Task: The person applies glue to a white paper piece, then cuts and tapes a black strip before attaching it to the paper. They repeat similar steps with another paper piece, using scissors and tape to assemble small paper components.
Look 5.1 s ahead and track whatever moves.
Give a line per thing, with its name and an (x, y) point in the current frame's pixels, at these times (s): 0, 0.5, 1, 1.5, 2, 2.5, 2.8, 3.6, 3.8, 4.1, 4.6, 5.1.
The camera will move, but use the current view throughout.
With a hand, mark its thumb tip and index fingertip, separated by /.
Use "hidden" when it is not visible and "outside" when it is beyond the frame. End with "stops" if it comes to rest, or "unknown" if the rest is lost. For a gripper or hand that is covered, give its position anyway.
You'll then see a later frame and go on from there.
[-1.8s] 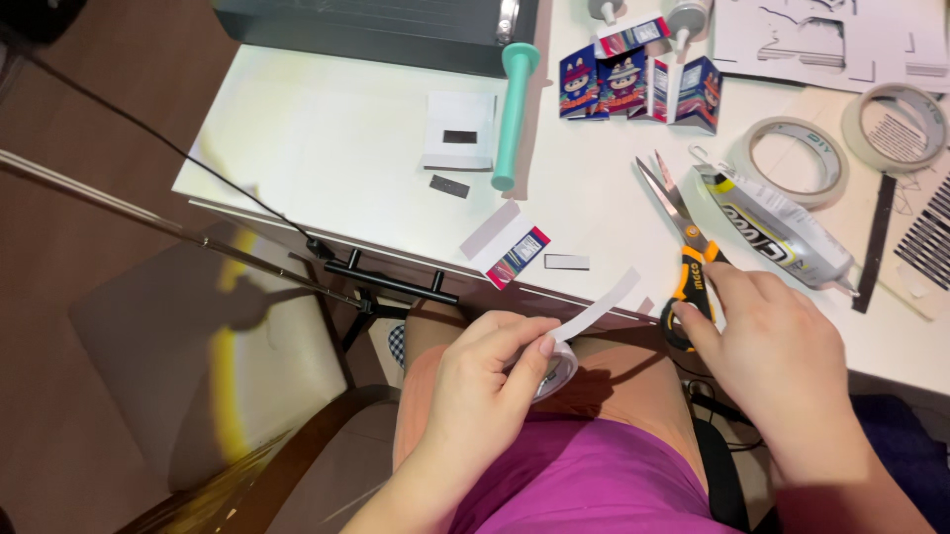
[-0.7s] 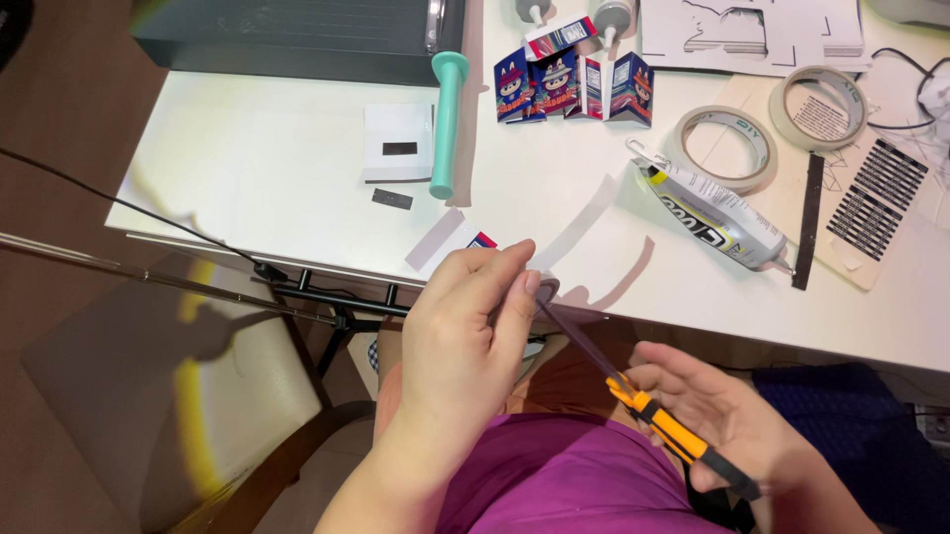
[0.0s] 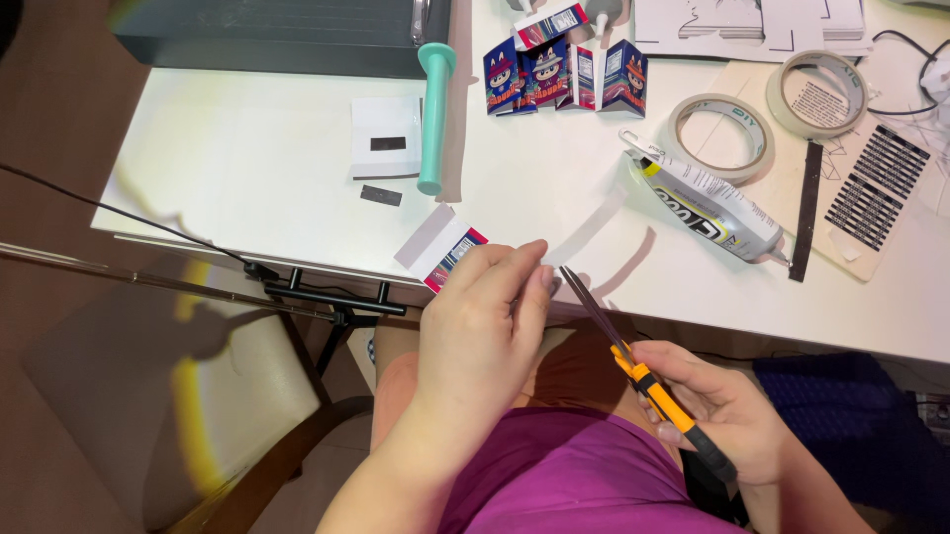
orange and black scissors: (635, 371) (633, 365) (637, 366) (673, 345) (713, 332) (669, 349) (653, 348) (641, 362) (612, 373) (597, 402) stops
roll of white tape: (549, 285) (554, 281) (559, 277) (564, 273) (566, 192) (575, 193) stops
strip of white tape: hidden hidden (591, 234) (611, 202) (654, 200) (601, 247) (588, 250) (450, 265) (517, 295) (545, 298) (552, 300) (559, 299)
left hand: (543, 273)/(543, 244) (560, 274)/(557, 244) (571, 276)/(569, 244) (580, 266)/(575, 227) (609, 211)/(617, 209) (586, 239)/(599, 248) (572, 267)/(577, 252) (464, 294)/(459, 278) (518, 312)/(509, 298) (545, 315)/(537, 304) (552, 316)/(545, 304) (560, 323)/(552, 310)
right hand: (656, 439)/(635, 355) (647, 425)/(635, 352) (652, 426)/(642, 354) (678, 410)/(682, 334) (705, 403)/(728, 327) (714, 379)/(686, 356) (695, 381)/(669, 361) (616, 422)/(619, 335) (601, 453)/(586, 346) (598, 499)/(563, 364) (585, 494)/(565, 362) (585, 489)/(568, 360)

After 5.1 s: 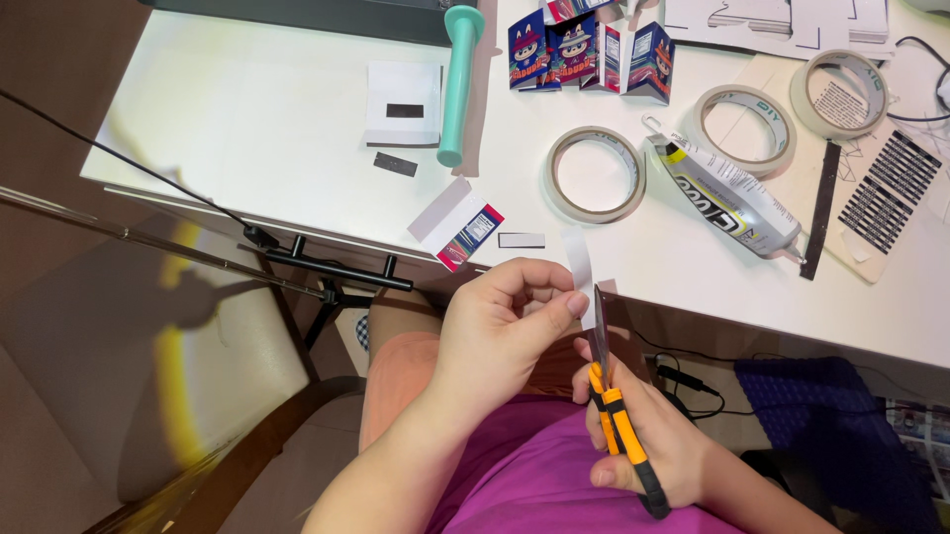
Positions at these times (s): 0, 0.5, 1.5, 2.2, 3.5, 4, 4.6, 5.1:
strip of white tape: (582, 279) (585, 280) (598, 277) (606, 276) (526, 271) (536, 280) (548, 281) (582, 292)
left hand: (582, 303)/(574, 290) (585, 304)/(579, 290) (597, 304)/(589, 291) (602, 312)/(590, 282) (506, 262)/(505, 251) (523, 271)/(521, 266) (536, 278)/(535, 271) (569, 286)/(568, 283)
right hand: (595, 472)/(578, 344) (592, 472)/(577, 348) (591, 458)/(587, 350) (586, 450)/(594, 349) (589, 461)/(570, 348) (617, 497)/(566, 373) (611, 492)/(568, 366) (596, 464)/(570, 346)

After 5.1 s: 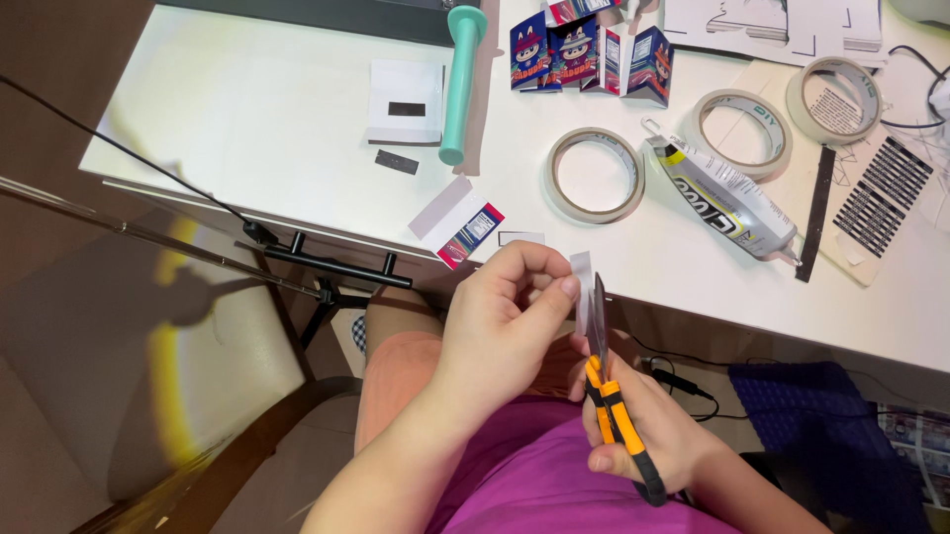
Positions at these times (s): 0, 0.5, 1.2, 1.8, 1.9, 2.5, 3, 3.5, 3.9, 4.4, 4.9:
orange and black scissors: (603, 383) (606, 372) (607, 371) (612, 372) (613, 372) (744, 270) (793, 166) (787, 145) stops
strip of white tape: (582, 289) (597, 296) (596, 301) (601, 304) (601, 304) (609, 301) (598, 290) (582, 289) (563, 307) (553, 296) (489, 305)
left hand: (569, 284)/(568, 280) (584, 292)/(583, 288) (586, 295)/(585, 296) (592, 300)/(592, 298) (593, 302)/(593, 300) (598, 301)/(594, 292) (575, 298)/(578, 281) (557, 318)/(560, 285) (523, 332)/(532, 295) (506, 337)/(517, 311) (492, 318)/(502, 312)
right hand: (595, 461)/(569, 345) (589, 447)/(572, 336) (584, 444)/(576, 338) (582, 437)/(586, 338) (583, 434)/(592, 339) (712, 343)/(752, 235) (826, 216)/(812, 172) (646, 287)/(641, 267) (624, 310)/(595, 317) (602, 281)/(606, 286) (544, 344)/(531, 327)

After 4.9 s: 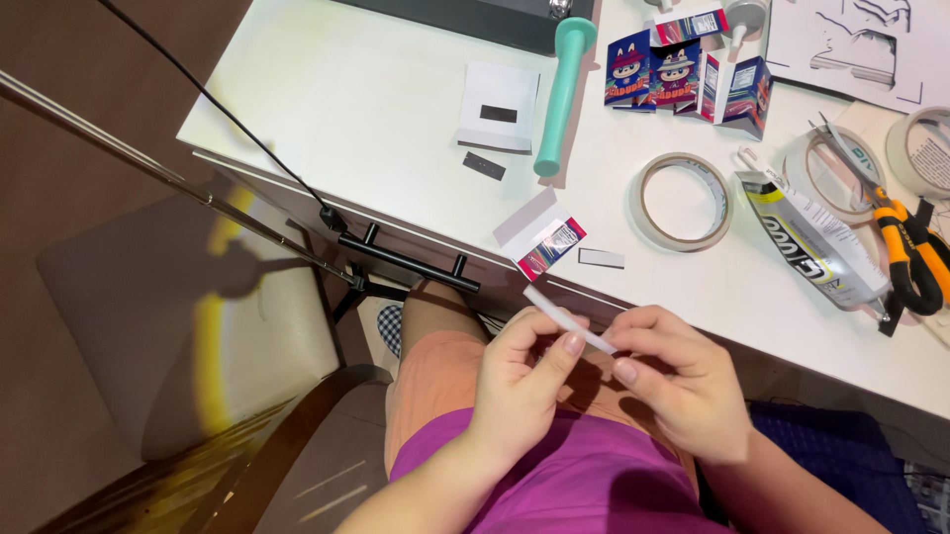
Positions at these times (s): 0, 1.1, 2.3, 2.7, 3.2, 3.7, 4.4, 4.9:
strip of white tape: (568, 320) (559, 243) (571, 235) (567, 235) (564, 234) (566, 235) (569, 230) (563, 227)
left hand: (577, 335)/(585, 329) (525, 301)/(539, 272) (537, 263)/(551, 255) (534, 268)/(550, 258) (537, 265)/(551, 257) (538, 275)/(556, 262) stops
right hand: (620, 366)/(605, 346) (562, 248)/(579, 234) (579, 229)/(604, 220) (571, 232)/(592, 222) (567, 228)/(587, 222) (571, 233)/(584, 223) (573, 233)/(585, 224) (597, 209)/(590, 207)

